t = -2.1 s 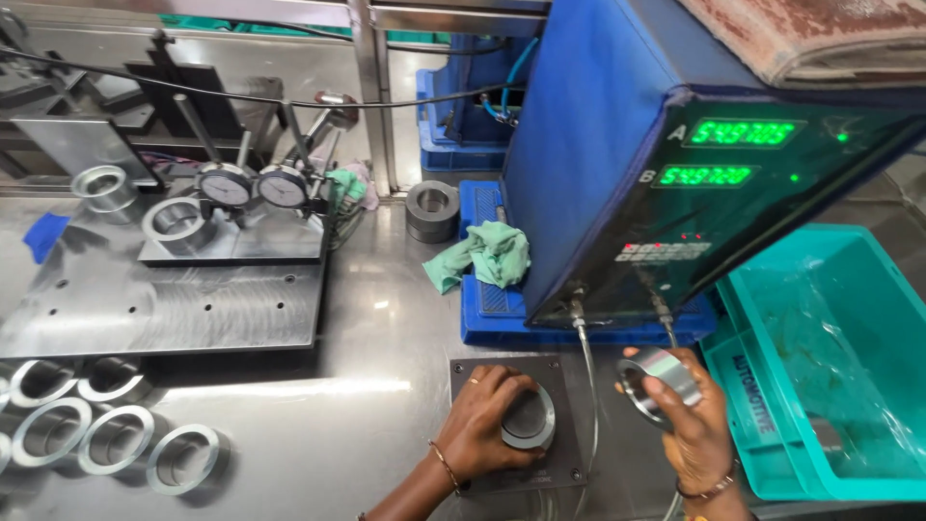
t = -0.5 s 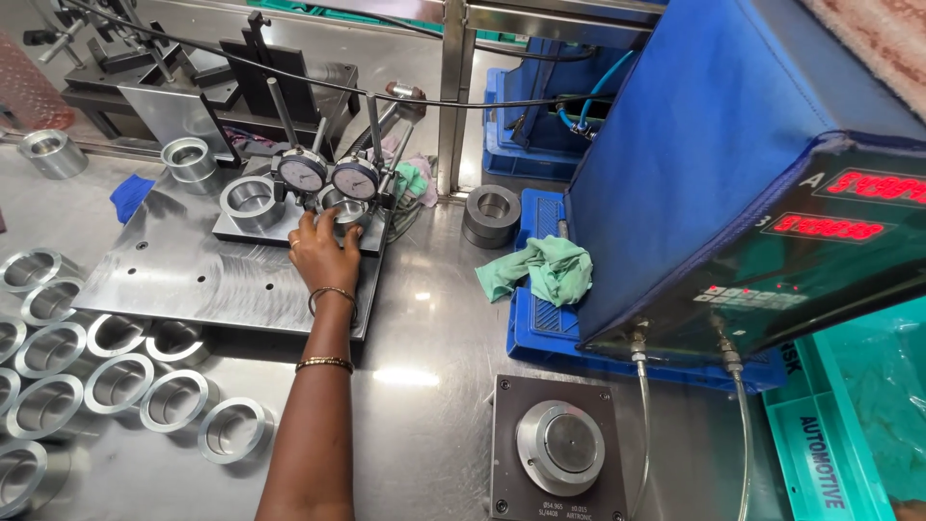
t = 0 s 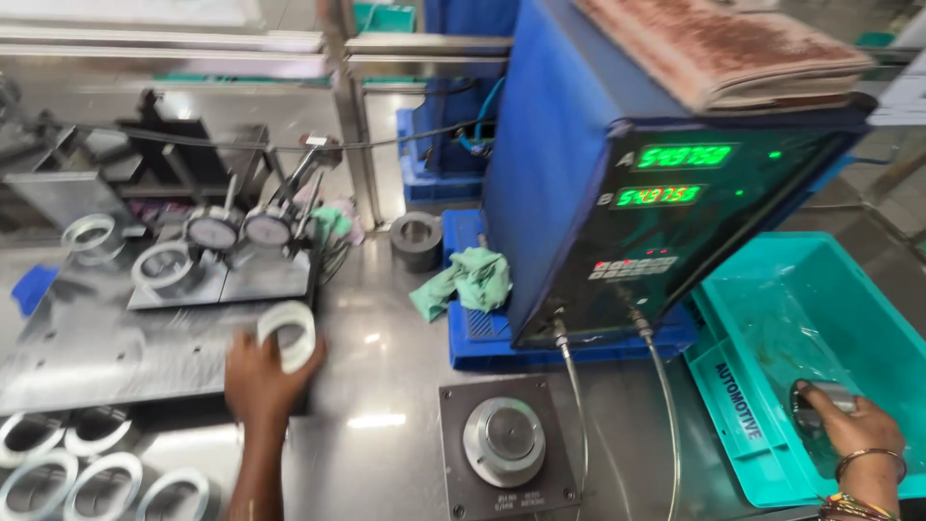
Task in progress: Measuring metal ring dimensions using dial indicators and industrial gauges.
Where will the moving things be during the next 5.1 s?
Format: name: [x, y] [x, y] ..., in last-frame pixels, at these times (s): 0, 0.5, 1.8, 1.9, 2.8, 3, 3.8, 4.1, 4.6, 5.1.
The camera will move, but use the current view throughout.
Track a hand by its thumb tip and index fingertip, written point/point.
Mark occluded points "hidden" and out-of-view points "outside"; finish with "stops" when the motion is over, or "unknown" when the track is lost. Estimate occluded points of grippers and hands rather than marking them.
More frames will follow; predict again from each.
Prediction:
shiny steel ring: [287, 336] [347, 438] [226, 495] stops
shiny steel ring: [503, 440] [503, 440] [284, 334] [266, 331] [244, 271] [249, 265] [290, 397] [311, 463] stops
shiny steel ring: [820, 408] [851, 403] [482, 447] [482, 446] [495, 452] [495, 452] [495, 452] [512, 436] [510, 443] [335, 357]
shiny steel ring: hidden hidden hidden hidden hidden hidden [796, 406] [846, 428] [713, 429] [494, 443]
left hand: [325, 347]/[284, 344] outside/[403, 473] [330, 338]/[276, 316] [310, 331]/[256, 317] [276, 289]/[247, 276] [278, 283]/[249, 277] unknown
right hand: [790, 390]/[844, 405] [856, 389]/[871, 395] [472, 474]/[491, 455] [467, 479]/[484, 445] [779, 410]/[792, 406] [773, 417]/[786, 405] [815, 387]/[799, 394] [909, 422]/[872, 414] [709, 425]/[703, 398] [480, 471]/[498, 452]

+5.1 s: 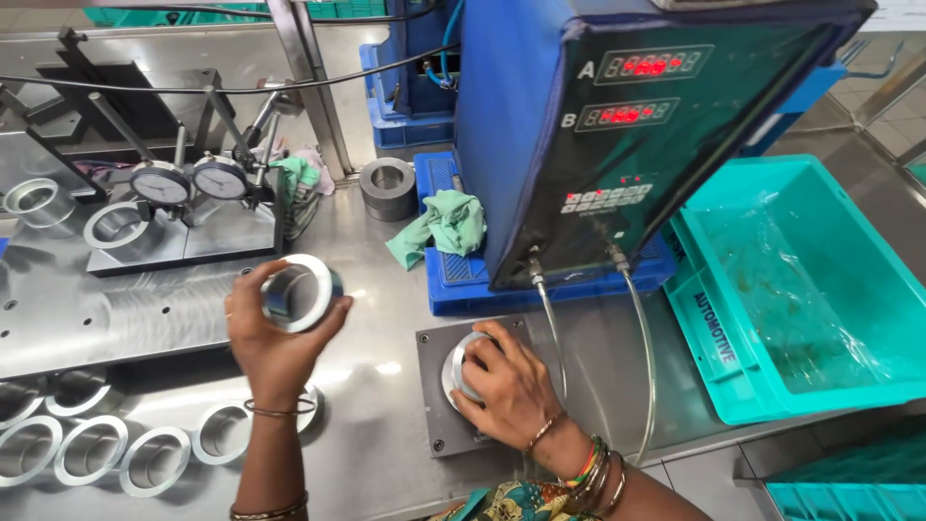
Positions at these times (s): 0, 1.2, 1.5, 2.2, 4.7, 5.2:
shiny steel ring: [299, 294] [227, 217] [241, 236] [320, 422] stops
shiny steel ring: [469, 370] [480, 372] [480, 372] [480, 372] [221, 223] [221, 234]
left hand: [351, 305]/[292, 267] [255, 230]/[225, 224] [294, 249]/[251, 254] [452, 394]/[415, 353] [255, 240]/[216, 231] [262, 239]/[221, 246]
right hand: [456, 397]/[473, 379] [766, 320]/[777, 336] [762, 318]/[773, 335] [846, 363]/[908, 369] unknown

